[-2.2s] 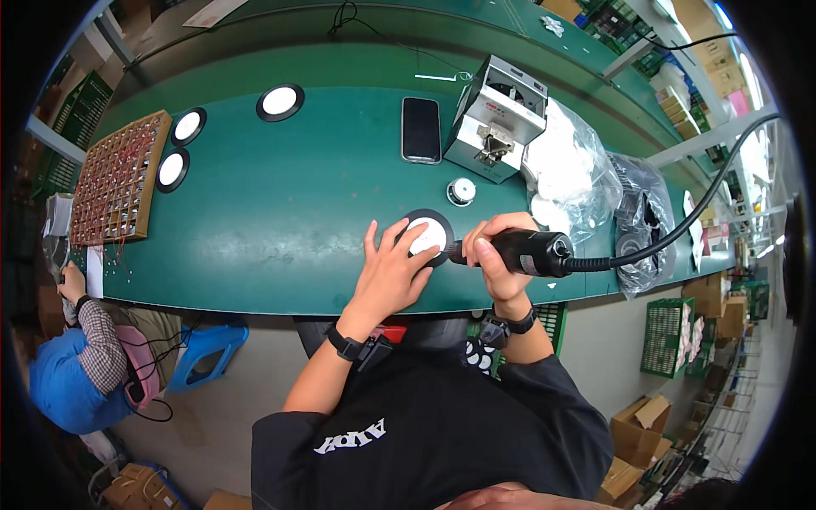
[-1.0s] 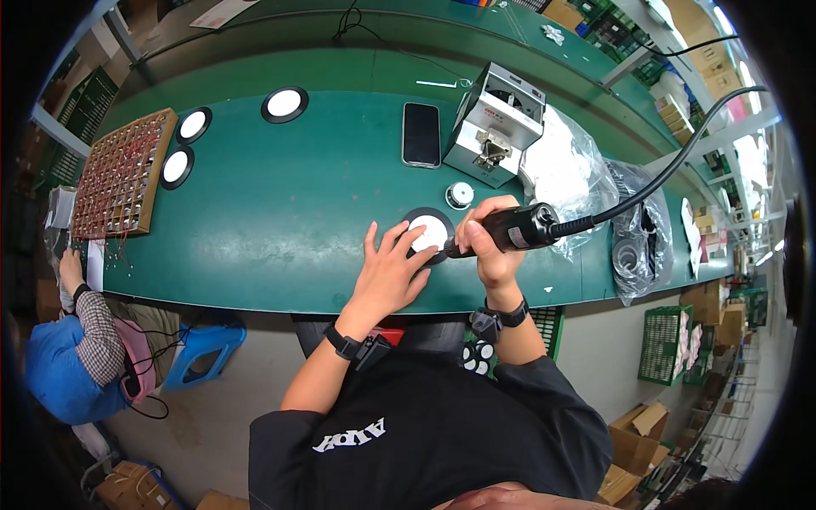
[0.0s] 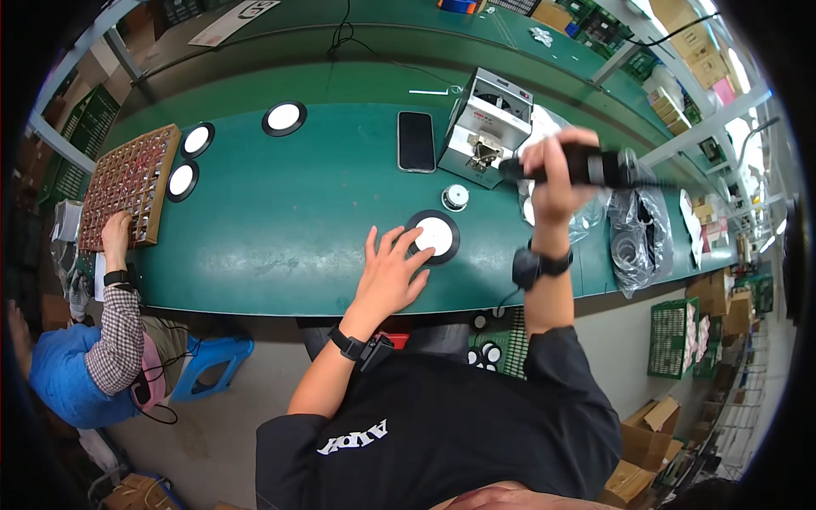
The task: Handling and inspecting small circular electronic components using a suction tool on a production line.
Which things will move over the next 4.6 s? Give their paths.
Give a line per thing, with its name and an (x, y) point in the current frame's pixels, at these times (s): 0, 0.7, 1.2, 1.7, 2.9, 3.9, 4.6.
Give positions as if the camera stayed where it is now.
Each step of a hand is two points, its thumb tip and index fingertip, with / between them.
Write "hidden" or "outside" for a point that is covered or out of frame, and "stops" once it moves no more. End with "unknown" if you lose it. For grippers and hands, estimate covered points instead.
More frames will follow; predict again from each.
black corded electric screwdriver: (571, 166) (548, 122) (578, 204) (530, 106) (508, 196) (501, 218) (512, 213)
right hand: (547, 142)/(556, 137) (533, 99)/(538, 101) (557, 181)/(568, 167) (506, 90)/(516, 84) (469, 194)/(483, 188) (470, 204)/(481, 205) (482, 199)/(492, 198)

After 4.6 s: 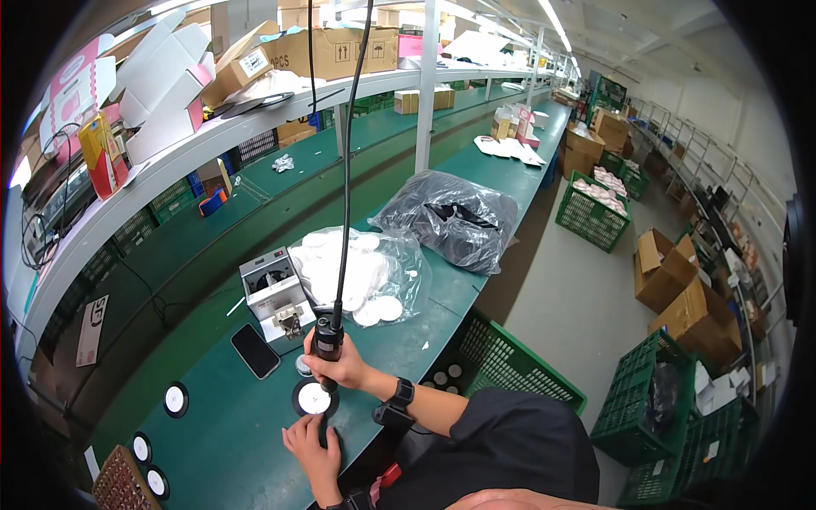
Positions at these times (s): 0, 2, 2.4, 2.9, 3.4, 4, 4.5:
black corded electric screwdriver: (329, 349) (334, 347) (318, 312) (271, 294) (326, 352) (323, 358) (320, 363)
black-rimmed white disc: (315, 398) (317, 398) (327, 400) (331, 405) stops
right hand: (302, 363)/(309, 355) (309, 366)/(314, 360) (290, 324)/(290, 311) (250, 307)/(257, 302) (301, 364)/(304, 353) (298, 374)/(303, 365) (300, 379)/(301, 369)

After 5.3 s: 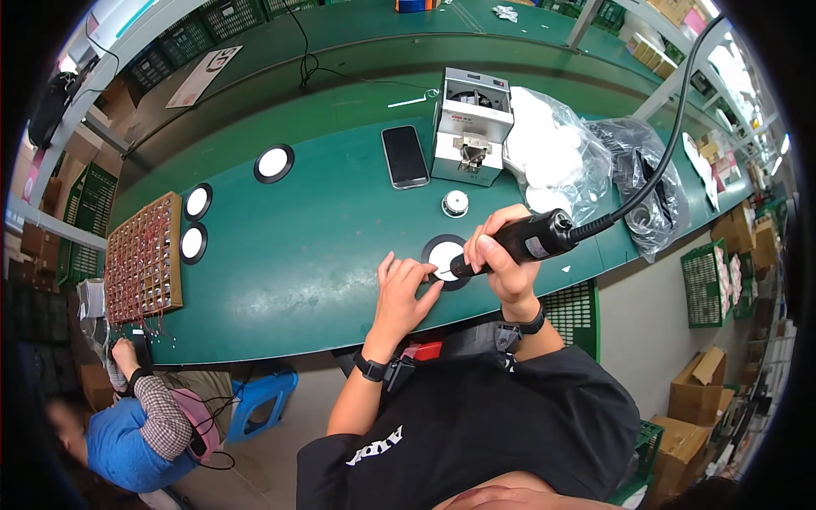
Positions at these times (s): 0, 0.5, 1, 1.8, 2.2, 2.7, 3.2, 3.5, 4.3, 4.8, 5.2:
black corded electric screwdriver: (516, 244) (515, 246) (513, 250) (516, 221) (511, 219) (495, 206) (516, 102) (510, 101) (459, 185) (464, 195) (526, 216)
right hand: (478, 240)/(493, 226) (476, 243)/(490, 229) (475, 248)/(485, 235) (477, 216)/(491, 206) (470, 215)/(484, 207) (455, 210)/(469, 207) (481, 91)/(493, 89) (476, 86)/(487, 89) (427, 198)/(439, 195) (427, 206)/(442, 201) (493, 209)/(503, 203)

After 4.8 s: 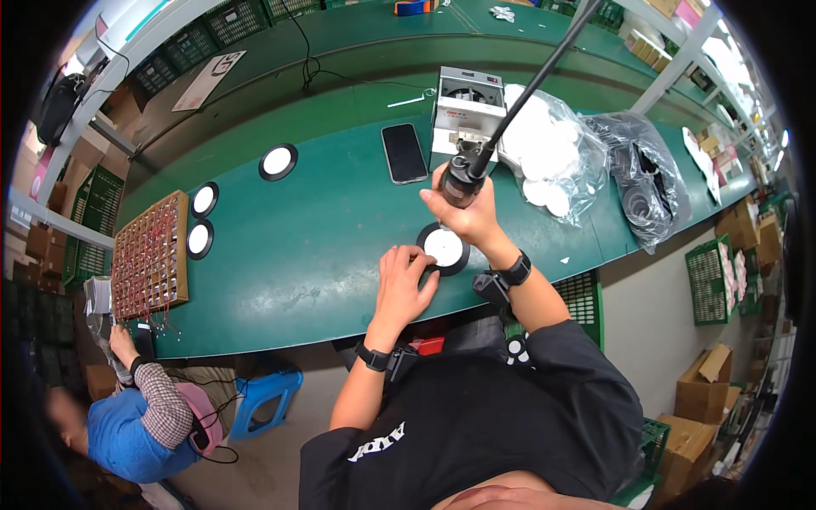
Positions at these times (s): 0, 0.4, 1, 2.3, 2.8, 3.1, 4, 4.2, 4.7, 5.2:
black corded electric screwdriver: (459, 186) (520, 205) (599, 244) (664, 314) (706, 422) (692, 450) (616, 409) (607, 329) (555, 238) (547, 233)
black-rimmed white disc: (442, 249) (453, 238) (538, 248) hidden hidden hidden hidden hidden hidden hidden
black-rimmed white disc: (204, 200) (204, 200) (204, 200) (204, 200) (204, 200) (204, 200) (204, 200) (204, 200) (236, 197) (346, 229)
black-rimmed white disc: (199, 238) (199, 238) (199, 238) (199, 238) (199, 238) (199, 238) (199, 238) (199, 238) (214, 241) (288, 248)
left hand: (434, 275)/(432, 262) (435, 274)/(433, 261) (430, 276)/(431, 264) (422, 274)/(424, 264) (416, 271)/(418, 261) (421, 273)/(421, 269) (416, 259)/(413, 255) (296, 216)/(286, 206) (257, 222)/(238, 208) (299, 193)/(284, 170)
right hand: (424, 197)/(438, 192) (487, 199)/(497, 193) (574, 230)/(585, 233) (656, 294)/(654, 297) (686, 473)/(693, 478) (677, 499)/outside (608, 453)/(607, 443) (582, 359)/(588, 340) (523, 241)/(537, 228) (512, 239)/(527, 223)

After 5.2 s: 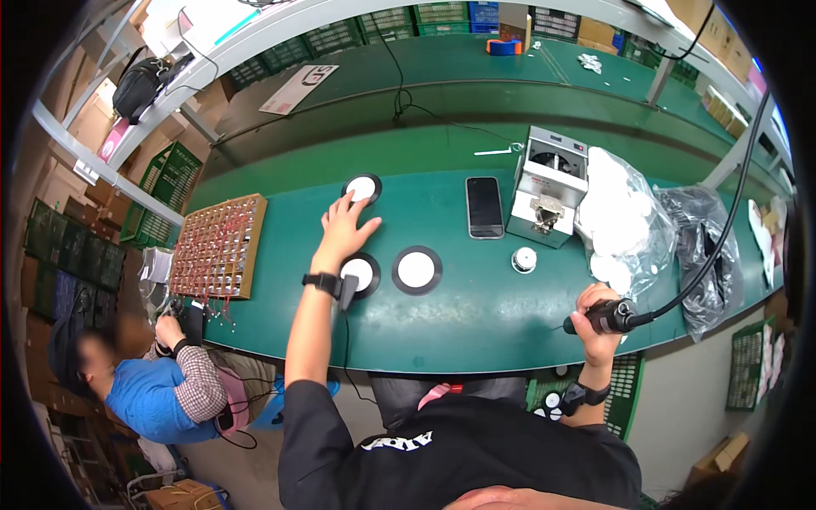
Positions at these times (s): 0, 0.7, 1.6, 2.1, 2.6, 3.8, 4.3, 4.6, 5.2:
black corded electric screwdriver: (602, 317) (634, 310) (631, 312) (633, 270) (587, 192) (578, 287) (581, 287) (584, 300) (598, 300)
black-rimmed white disc: (417, 269) (417, 269) (477, 275) (496, 309) (501, 319) (509, 313) stops
black-rimmed white disc: (358, 274) (375, 296) (427, 307) (436, 320) stops
black-rimmed white disc: (362, 190) (354, 253) (396, 256) stops
left hand: (378, 225)/(367, 199) (382, 292)/(359, 264) (489, 330)/(483, 294) (480, 345)/(486, 321) (474, 356)/(482, 338) unknown
right hand: (569, 317)/(587, 304) (630, 295)/(639, 290) (625, 295)/(633, 290) (606, 260)/(614, 249) (564, 180)/(572, 178) (551, 276)/(562, 269) (553, 273)/(566, 268) (563, 284)/(573, 277) (597, 278)/(601, 277)

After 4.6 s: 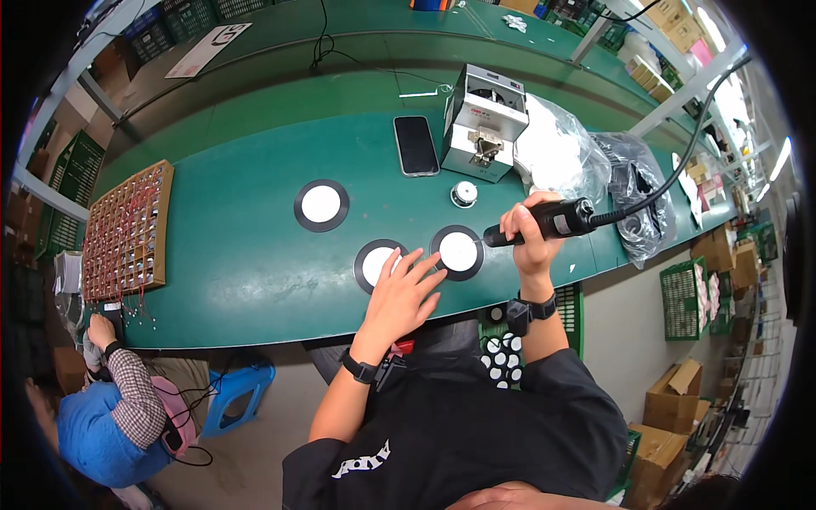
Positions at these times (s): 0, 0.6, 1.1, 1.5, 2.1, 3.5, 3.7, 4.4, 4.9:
black corded electric screwdriver: (543, 222) (554, 222) (526, 187) (519, 184) (519, 193) (546, 228) (542, 238) (543, 247) (531, 268)
left hand: (436, 295)/(443, 272) (436, 297)/(443, 273) (436, 296)/(443, 273) (438, 296)/(443, 274) (438, 296)/(442, 273) (438, 295)/(443, 273) (438, 294)/(441, 271) (437, 293)/(439, 273) (438, 300)/(434, 290)
right hand: (519, 207)/(528, 200) (551, 201)/(554, 201) (497, 179)/(506, 177) (485, 180)/(495, 174) (486, 192)/(494, 182) (524, 215)/(529, 200) (522, 231)/(527, 216) (528, 236)/(529, 221) (545, 269)/(535, 247)

